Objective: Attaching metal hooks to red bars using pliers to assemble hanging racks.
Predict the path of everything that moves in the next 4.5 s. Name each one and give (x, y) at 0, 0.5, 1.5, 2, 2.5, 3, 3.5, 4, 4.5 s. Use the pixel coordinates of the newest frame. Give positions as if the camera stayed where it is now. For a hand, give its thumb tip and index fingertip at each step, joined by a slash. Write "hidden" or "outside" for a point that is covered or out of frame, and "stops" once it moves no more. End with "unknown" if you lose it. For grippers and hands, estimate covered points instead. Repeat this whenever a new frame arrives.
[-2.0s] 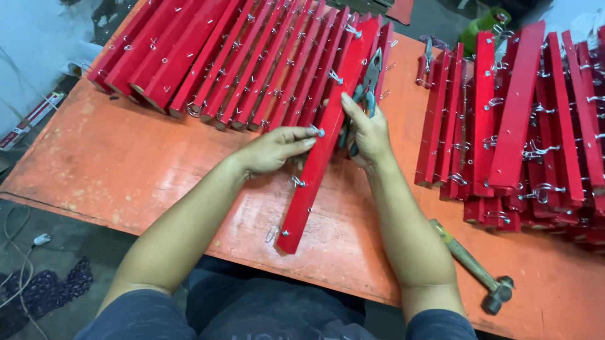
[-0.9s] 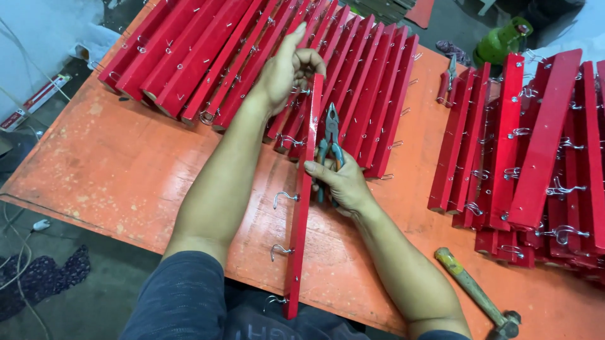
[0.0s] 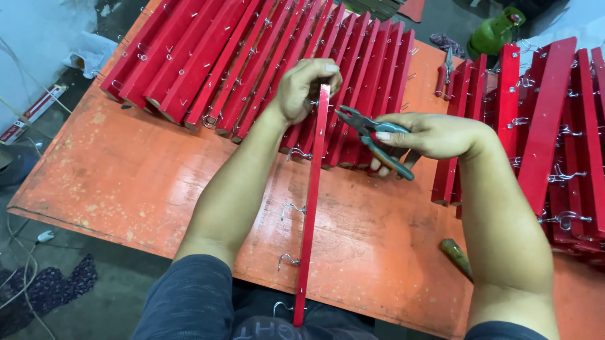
teal-handled pliers: (375, 135) (371, 130) (338, 130) (396, 107) (392, 111) (373, 118) (370, 122) (394, 148) (387, 155)
red bar with hooks: (313, 200) (311, 201) (310, 190) (360, 164) (358, 166) (344, 171) (341, 172) (335, 175) (338, 178)
left hand: (331, 67)/(329, 90) (330, 69)/(329, 90) (301, 28)/(326, 72) (335, 111)/(353, 92) (350, 125)/(360, 102) (337, 57)/(351, 62) (354, 82)/(360, 72) (361, 109)/(365, 74) (366, 119)/(373, 75)
right hand: (378, 135)/(362, 141) (369, 127)/(372, 147) (322, 140)/(324, 136) (376, 109)/(376, 113) (368, 110)/(373, 114) (353, 117)/(358, 119) (352, 120)/(354, 121) (393, 149)/(379, 153) (391, 155)/(374, 159)

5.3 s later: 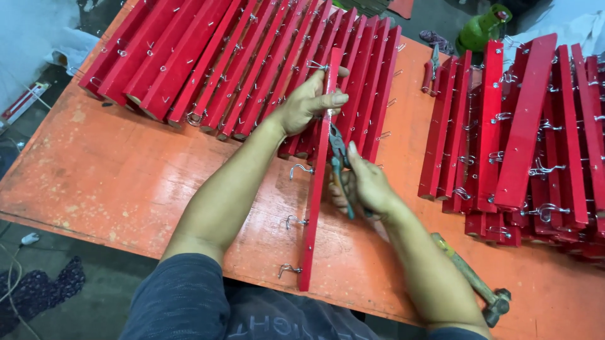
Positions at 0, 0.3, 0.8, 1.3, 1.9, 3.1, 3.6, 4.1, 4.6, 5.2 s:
teal-handled pliers: (340, 165) (333, 162) (355, 132) (376, 110) (360, 118) (364, 143) (357, 155) (352, 154) (321, 165) (330, 157)
red bar with hooks: (320, 170) (314, 167) (341, 129) (358, 107) (339, 117) (317, 124) (317, 129) (311, 126) (307, 123) (312, 114)
left hand: (343, 99)/(345, 74) (329, 78)/(340, 71) (313, 46)/(318, 24) (335, 114)/(340, 103) (316, 71)/(351, 78) (334, 104)/(334, 97) (333, 104)/(334, 99) (327, 96)/(321, 103) (320, 90)/(315, 105) (302, 54)/(325, 63)
right hand: (342, 149)/(327, 175) (333, 153)/(320, 168) (337, 140)/(339, 136) (357, 114)/(359, 106) (336, 134)/(343, 118) (360, 149)/(353, 151) (360, 160)/(349, 164) (348, 146)/(356, 169) (328, 148)/(320, 186) (317, 159)/(320, 161)

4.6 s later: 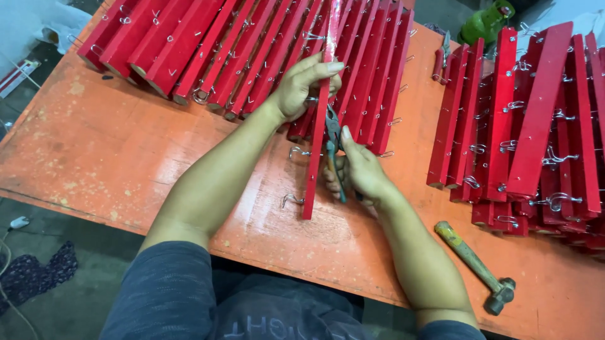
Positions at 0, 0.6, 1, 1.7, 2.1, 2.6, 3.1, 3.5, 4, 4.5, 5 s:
teal-handled pliers: (334, 147) (343, 140) (384, 114) (414, 123) (411, 127) (399, 128) (384, 129) (381, 135) (373, 139) (379, 144) (421, 104)
red bar with hooks: (322, 102) (328, 93) (353, 89) (395, 105) (479, 72) (396, 94) (372, 104) (370, 99) (363, 98) (360, 97) (358, 97)
left hand: (339, 66)/(332, 83) (323, 25)/(343, 40) (342, 25)/(346, 57) (364, 107)/(378, 75) (413, 111)/(406, 71) (395, 88)/(388, 47) (376, 86)/(381, 22) (377, 97)/(389, 41) (381, 77)/(397, 48) (386, 94)/(388, 52) (378, 94)/(382, 52)
right hand: (342, 129)/(332, 169) (329, 141)/(331, 144) (381, 123)/(372, 119) (422, 117)/(399, 132) (390, 132)/(393, 113) (361, 134)/(373, 124) (350, 146)/(369, 143) (345, 158)/(369, 155) (341, 163)/(351, 148) (362, 163)/(367, 152) (428, 117)/(419, 132)

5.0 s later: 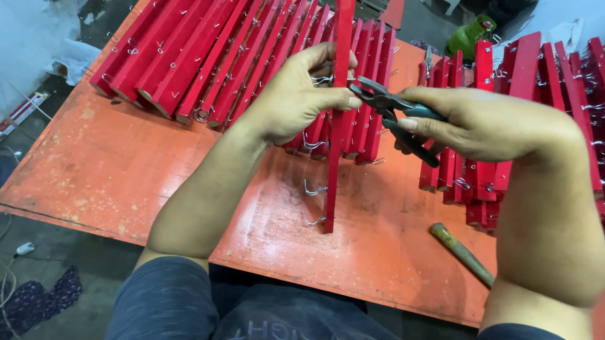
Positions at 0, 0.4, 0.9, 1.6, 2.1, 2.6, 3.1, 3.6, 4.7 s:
teal-handled pliers: (395, 111) (401, 101) (362, 117) (346, 120) (373, 114) (377, 116) (354, 129) (348, 133) (363, 49)
red bar with hooks: (338, 109) (335, 109) (325, 108) (325, 106) (341, 90) (349, 90) (322, 100) (311, 106) (303, 108)
left hand: (356, 105)/(357, 69) (355, 105)/(353, 69) (342, 89)/(337, 59) (344, 68)/(342, 45) outside/(279, 2) (268, 2)/outside (261, 5)/outside (300, 42)/(302, 4) (295, 46)/(279, 7)
right hand: (402, 122)/(397, 137) (403, 111)/(405, 130) (365, 102)/(371, 144) (329, 134)/(338, 134) (341, 143)/(352, 119) (352, 150)/(366, 132) (335, 163)/(342, 142) (325, 168)/(332, 142) (366, 62)/(377, 70)

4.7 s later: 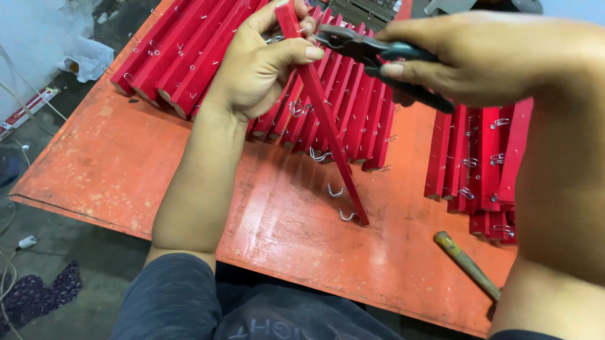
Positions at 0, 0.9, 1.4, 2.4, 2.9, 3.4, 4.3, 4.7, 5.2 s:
teal-handled pliers: (383, 59) (364, 35) (334, 84) (409, 129) (415, 119) (398, 112) (308, 157) stops
red bar with hooks: (321, 111) (315, 112) (319, 110) (362, 105) (385, 132) (389, 115) (137, 27) (148, 28) (153, 27)
left hand: (318, 53)/(305, 16) (317, 55)/(300, 21) (312, 50)/(299, 16) (341, 70)/(342, 34) (344, 139)/(343, 122) (342, 135)/(327, 128) (156, 19)/(131, 21) (164, 25)/(142, 33) (163, 24)/(147, 36)
right hand: (386, 71)/(395, 79) (358, 50)/(383, 61) (334, 67)/(349, 109) (379, 166)/(395, 149) (402, 146)/(412, 126) (407, 123)/(409, 100) (321, 165)/(310, 144) stops

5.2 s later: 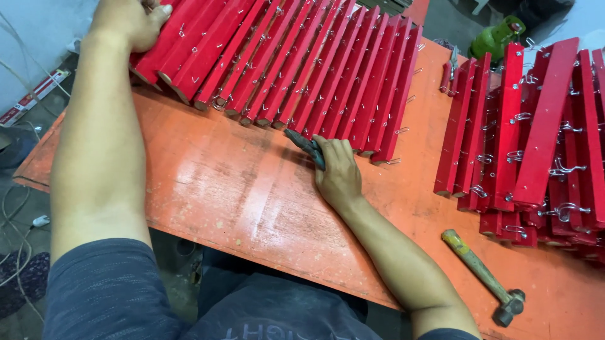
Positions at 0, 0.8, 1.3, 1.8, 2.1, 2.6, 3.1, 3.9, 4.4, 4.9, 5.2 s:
teal-handled pliers: (313, 150) (455, 109) (572, 136) (568, 128) (569, 125) (507, 135) (451, 154) (426, 117) (372, 130) (348, 138) (339, 143)
red bar with hooks: (156, 11) (147, 29) stops
red bar with hooks: (546, 121) (546, 121) (551, 128) (546, 135) (554, 133) (492, 100) (424, 132) (384, 138) (341, 172) (319, 188) (314, 192)
left hand: (168, 8)/(151, 20) (363, 66)/(363, 66) (471, 143)/(466, 143) (474, 169)/(467, 169) (476, 164)/(470, 164) (468, 136)/(483, 113) (409, 117)/(411, 122) (376, 163)/(366, 154) (336, 81)/(333, 54) (326, 96)/(327, 73) (294, 47)/(326, 59)
right hand: (326, 160)/(316, 136) (450, 117)/(456, 111) (541, 142)/(561, 158) (541, 146)/(558, 158) (552, 144)/(567, 150) (536, 149)/(532, 148) (483, 147)/(473, 136) (412, 104)/(408, 114) (353, 128)/(346, 134) (329, 142)/(323, 145) (321, 148)/(320, 154)

